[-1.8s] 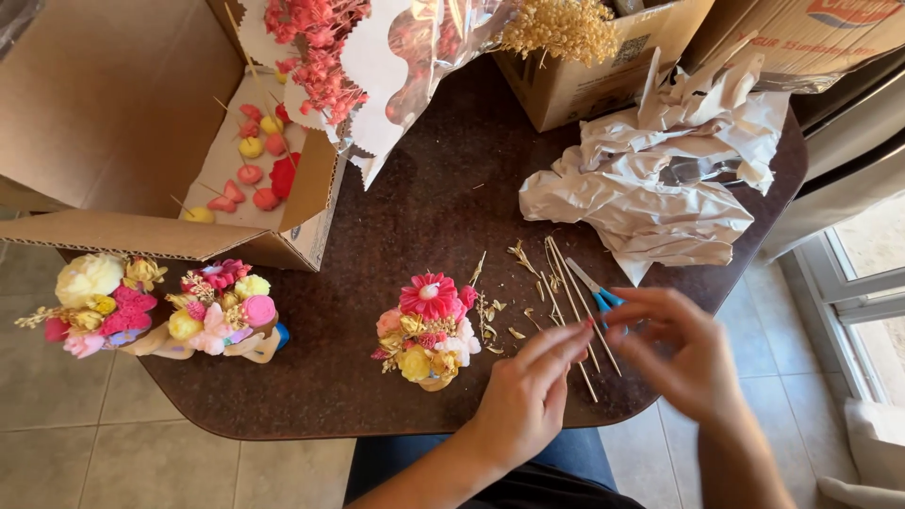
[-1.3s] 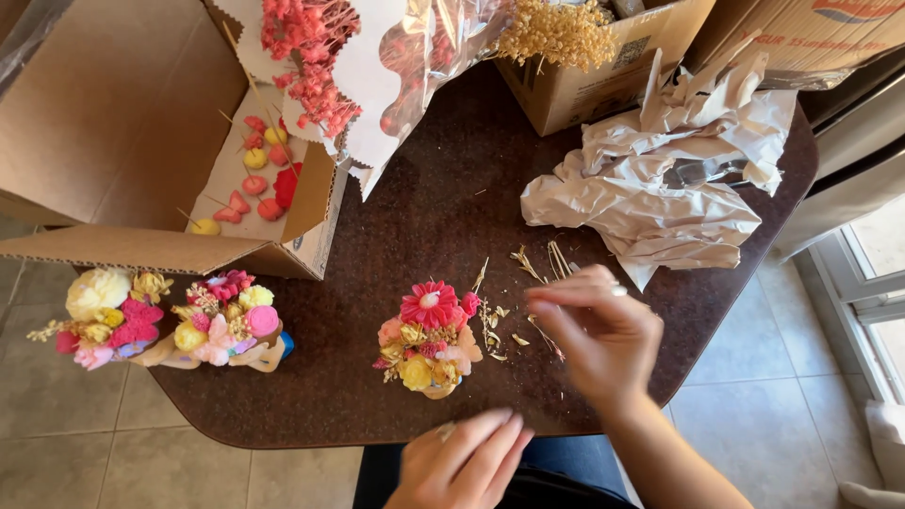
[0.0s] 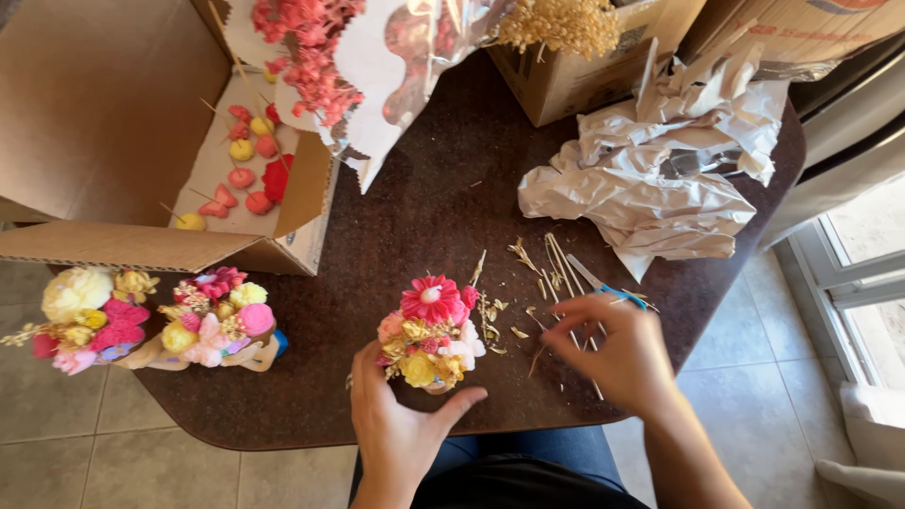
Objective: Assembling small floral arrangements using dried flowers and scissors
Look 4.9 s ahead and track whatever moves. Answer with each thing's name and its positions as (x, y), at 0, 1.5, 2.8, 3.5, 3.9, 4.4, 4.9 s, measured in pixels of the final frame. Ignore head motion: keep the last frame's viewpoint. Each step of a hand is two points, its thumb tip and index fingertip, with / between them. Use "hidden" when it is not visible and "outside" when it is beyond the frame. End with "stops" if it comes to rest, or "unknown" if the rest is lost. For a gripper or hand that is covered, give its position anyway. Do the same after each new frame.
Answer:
blue-handled scissors: (605, 291) (605, 291) (616, 349) (593, 302) stops
small hot-pink flower on a pick: (468, 297) (453, 332) stops
small red dried flower sprig: (539, 358) (543, 329) (554, 301) (550, 313) hidden hidden hidden
left hand: (482, 389)/(391, 341) (543, 363)/(553, 330) (554, 341)/(564, 298) (544, 343)/(554, 319) (512, 377)/(520, 360) (503, 386)/(509, 384) (501, 391)/(513, 384)
right hand: (547, 336)/(551, 314) (625, 314)/(631, 309) (632, 377)/(657, 368) (555, 323)/(551, 315) (554, 317)/(561, 322) (431, 343)/(432, 344) (472, 355)/(453, 322)

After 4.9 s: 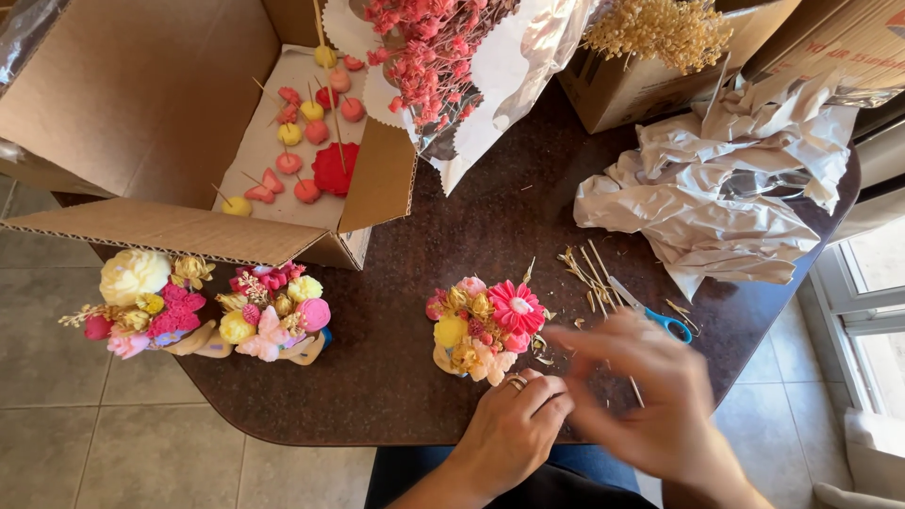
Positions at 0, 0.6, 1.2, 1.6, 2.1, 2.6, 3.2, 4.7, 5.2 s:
flower arrangement with red daisy and peach rose: (484, 329) (484, 329) (484, 329) (474, 328) (464, 326) (466, 308) (468, 297) (461, 294) (461, 294)
flower arrangement with pale pink butterfly: (274, 312) (274, 312) (274, 312) (274, 312) (274, 312) (277, 317) (343, 324) (359, 316) (359, 316)
flower arrangement with large cream flower: (144, 303) (144, 303) (144, 303) (144, 303) (144, 303) (144, 303) (144, 303) (218, 351) (220, 353)
small hot-pink flower on a pick: (516, 341) (516, 341) (516, 341) (512, 324) hidden hidden hidden (516, 318) (516, 318)
left hand: (560, 404)/(572, 398) (589, 473)/(611, 445) (459, 386)/(417, 311) (459, 397)/(435, 329) (371, 420)/(369, 397) (318, 362)/(241, 348) (381, 363)/(331, 325) (279, 384)/(232, 367) (279, 428)/(221, 451)
right hand: (560, 372)/(545, 336) (625, 354)/(616, 341) (579, 354)/(579, 341) (497, 429)/(498, 364) (460, 376)/(480, 330) (461, 361)/(487, 321) (461, 353)/(497, 316) (530, 386)/(531, 370) (523, 383)/(525, 365)

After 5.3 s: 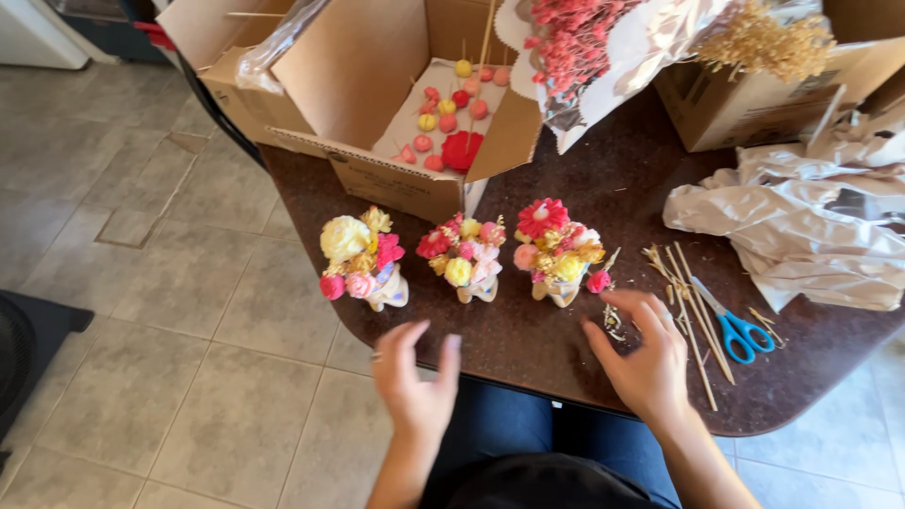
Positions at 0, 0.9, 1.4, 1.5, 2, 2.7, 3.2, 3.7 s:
small hot-pink flower on a pick: (598, 281) (598, 281) (606, 280) (611, 274) (563, 241) (406, 133) (351, 22) hidden
left hand: (450, 336)/(427, 325) (547, 346)/(550, 342) (588, 359)/(594, 349) (595, 358)/(599, 350) (656, 379)/(680, 359) (440, 167)/(426, 112) (367, 46)/(375, 35) (385, 103)/(389, 97)
right hand: (591, 322)/(602, 297) (678, 304)/(680, 294) (593, 292)/(596, 265) (597, 283)/(601, 253) (642, 381)/(652, 345) (587, 283)/(587, 261) (535, 169)/(551, 170) (417, 115)/(429, 83)

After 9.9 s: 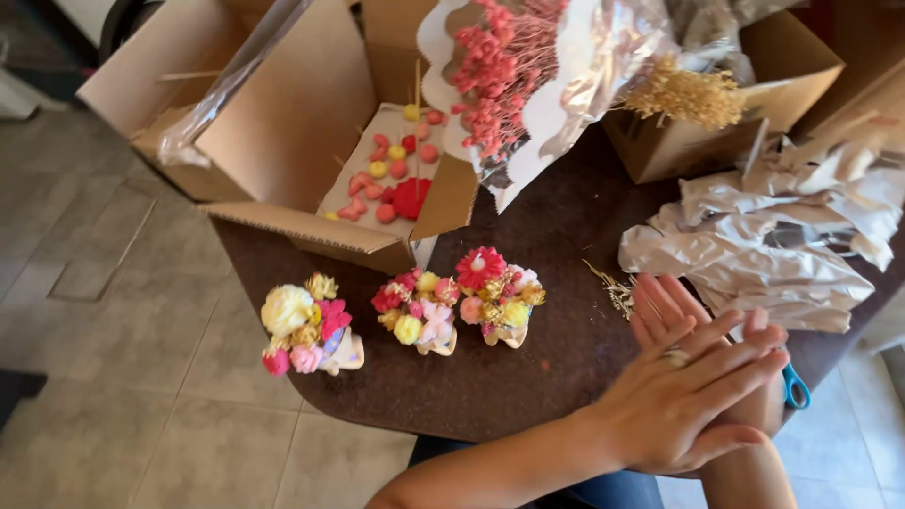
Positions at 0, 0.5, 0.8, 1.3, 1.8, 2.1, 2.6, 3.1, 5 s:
flower arrangement with red daisy and peach rose: (498, 296) (498, 296) (499, 293) (507, 279) stops
flower arrangement with pale pink butterfly: (417, 311) (417, 311) (417, 311) (417, 311) (417, 311) (417, 311) (414, 347) (661, 376) (415, 372)
left hand: (761, 437)/(781, 351) (590, 458)/(596, 454) (433, 408)/(449, 400) (404, 374)/(399, 343) (401, 382)/(407, 351) (405, 374)/(402, 348) (438, 395)/(386, 368) (608, 463)/(563, 364) unknown
right hand: (694, 311)/(642, 276) (561, 356)/(557, 320) (491, 340)/(523, 310) (532, 336)/(550, 314) (434, 401)/(435, 350) (447, 374)/(458, 325) (438, 378)/(456, 338) (707, 351)/(637, 337) (525, 377)/(542, 305)

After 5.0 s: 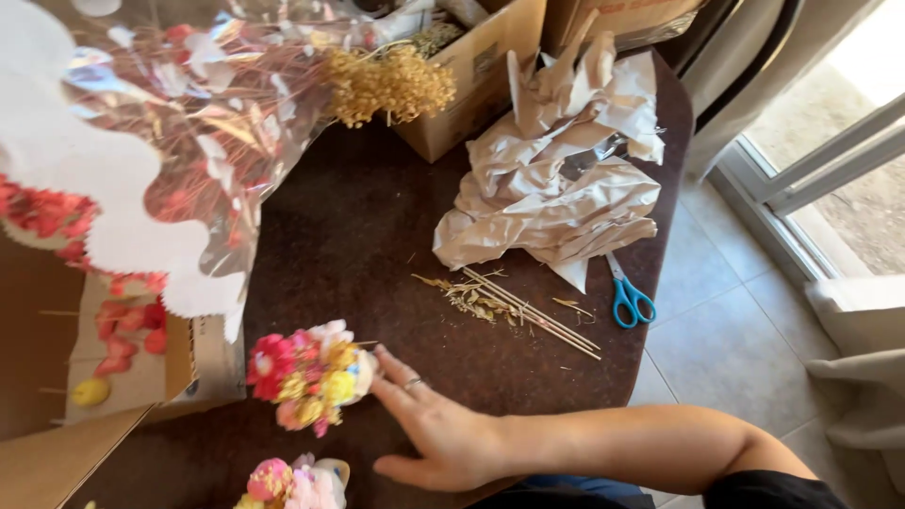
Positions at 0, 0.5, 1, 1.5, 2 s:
flower arrangement with pale pink butterfly: (293, 486) (293, 486) (293, 486) (312, 486) (318, 488)
bunch of wooden skewers: (532, 312) (499, 288) (493, 279) (442, 357) (442, 357)
right hand: (381, 469)/(369, 372) (507, 335)/(503, 301) (486, 330)/(485, 306) (469, 312)/(463, 280) outside

